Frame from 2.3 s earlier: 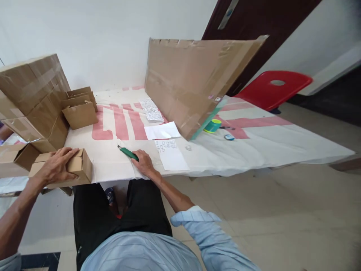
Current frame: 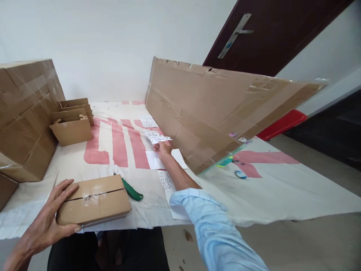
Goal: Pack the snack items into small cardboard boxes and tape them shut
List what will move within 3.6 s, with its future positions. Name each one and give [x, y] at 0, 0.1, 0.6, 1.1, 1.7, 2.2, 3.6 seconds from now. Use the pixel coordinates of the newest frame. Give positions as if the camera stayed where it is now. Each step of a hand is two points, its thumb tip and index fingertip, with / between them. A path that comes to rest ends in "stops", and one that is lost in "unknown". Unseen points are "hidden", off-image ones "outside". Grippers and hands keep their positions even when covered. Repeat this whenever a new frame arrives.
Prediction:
small cardboard box: [95, 201] [95, 201] [101, 215] stops
white sheet with stickers: [155, 136] [155, 138] [153, 142] [109, 145] [31, 207] outside outside
left hand: [78, 223]/[77, 186] [78, 226]/[77, 187] [74, 185]/[83, 176] [77, 178]/[103, 182] [4, 233]/[24, 228] outside outside
right hand: [157, 136]/[157, 138] [157, 141]/[157, 141] [153, 142]/[156, 141] [116, 150]/[116, 150] [62, 219]/[65, 207] [12, 252]/[28, 246] [102, 214]/[106, 205]

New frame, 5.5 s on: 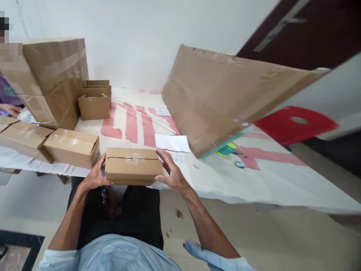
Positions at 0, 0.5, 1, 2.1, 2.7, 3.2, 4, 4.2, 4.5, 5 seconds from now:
small cardboard box: [133, 166] [124, 166] [121, 165] [118, 171] [121, 171] [121, 171] [122, 172] [122, 172] [122, 172] [126, 170]
left hand: [116, 182]/[110, 150] [111, 183]/[103, 154] [107, 183]/[94, 152] [129, 187]/[112, 156] [130, 189]/[116, 157] [130, 188]/[117, 157] [131, 188]/[119, 159] [131, 188]/[120, 159] [131, 188]/[121, 159] [125, 192]/[115, 158]
right hand: [157, 171]/[159, 150] [170, 164]/[166, 163] [148, 162]/[145, 159] [118, 170]/[114, 171] [119, 169]/[118, 173] [121, 170]/[117, 173] [123, 172]/[117, 173] [124, 173]/[118, 175] [124, 174]/[119, 175] [142, 165]/[137, 159]

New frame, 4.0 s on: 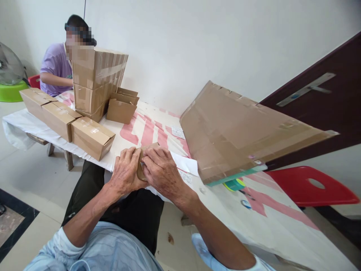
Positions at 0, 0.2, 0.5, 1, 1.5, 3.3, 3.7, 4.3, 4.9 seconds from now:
small cardboard box: [144, 162] [144, 162] [145, 162] [148, 162] [137, 166] [140, 166] stops
green utility knife: hidden hidden hidden hidden hidden [155, 152] [165, 151] [164, 177] hidden
left hand: [147, 179]/[143, 151] [147, 179]/[144, 152] [147, 179]/[145, 152] [140, 182]/[140, 150] [123, 173]/[115, 148] [126, 168]/[122, 157] [125, 168]/[122, 154] [122, 171]/[121, 140] [122, 171]/[121, 140]
right hand: [146, 163]/[139, 162] [146, 164]/[140, 164] [146, 164]/[140, 164] [167, 159]/[165, 153] [162, 162]/[161, 156] [156, 152]/[159, 157] [164, 153]/[168, 155] [166, 166]/[163, 166] [155, 180]/[151, 186]

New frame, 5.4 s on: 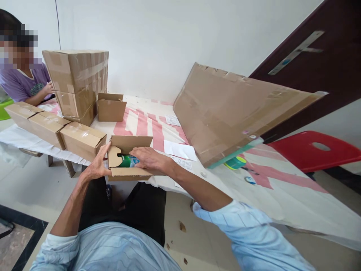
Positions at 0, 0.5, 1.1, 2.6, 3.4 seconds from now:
small cardboard box: [130, 161] [131, 161] [147, 151] [134, 157] [134, 157]
green snack canister: [129, 160] [128, 161] [142, 149] [133, 113] [119, 117]
left hand: [115, 172]/[111, 142] [116, 172]/[110, 141] [121, 164]/[118, 126] [113, 123]/[106, 108] [119, 128]/[116, 123]
right hand: [134, 164]/[130, 159] [128, 168]/[123, 160] [141, 158]/[134, 140] [142, 125]/[139, 109] [128, 109]/[122, 107]

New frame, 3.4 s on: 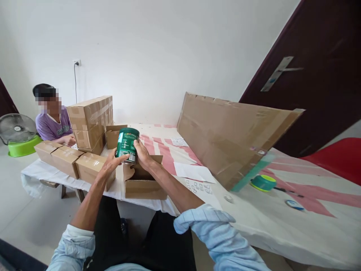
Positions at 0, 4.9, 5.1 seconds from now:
green snack canister: [127, 145] [136, 130] [136, 130]
left hand: [128, 155]/[125, 150] [137, 133]/[134, 133] [151, 139]/[147, 135]
right hand: [134, 139]/[129, 137] [173, 186]/[168, 180] [173, 186]/[169, 180]

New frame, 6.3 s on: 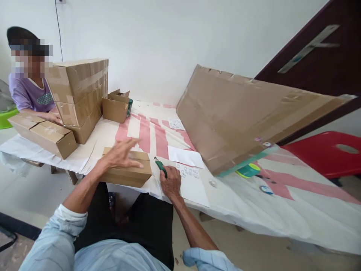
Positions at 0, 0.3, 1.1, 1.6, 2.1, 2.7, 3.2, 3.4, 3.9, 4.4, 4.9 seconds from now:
small cardboard box: [126, 168] [125, 168] [134, 170] [136, 169] [137, 170] [134, 173] [134, 174] [132, 176] [130, 180] stops
green utility knife: [160, 166] [160, 166] [163, 185] [163, 185] [163, 185] [163, 185] [163, 185] hidden hidden hidden hidden
left hand: [142, 167]/[142, 140] [104, 173]/[103, 144] [126, 191]/[118, 153] [132, 191]/[123, 156] [140, 190]/[129, 153] [147, 192]/[133, 154] [147, 193]/[136, 158] [143, 180]/[132, 157] [136, 173]/[131, 161] stops
right hand: [163, 170]/[161, 167] [162, 167]/[159, 164] [161, 164]/[158, 160] [163, 165]/[158, 162] [146, 161]/[138, 159] [136, 163]/[136, 165] [143, 164]/[135, 159] [148, 167]/[138, 157] [148, 174]/[137, 162] [146, 177]/[135, 164] [146, 177]/[135, 164]

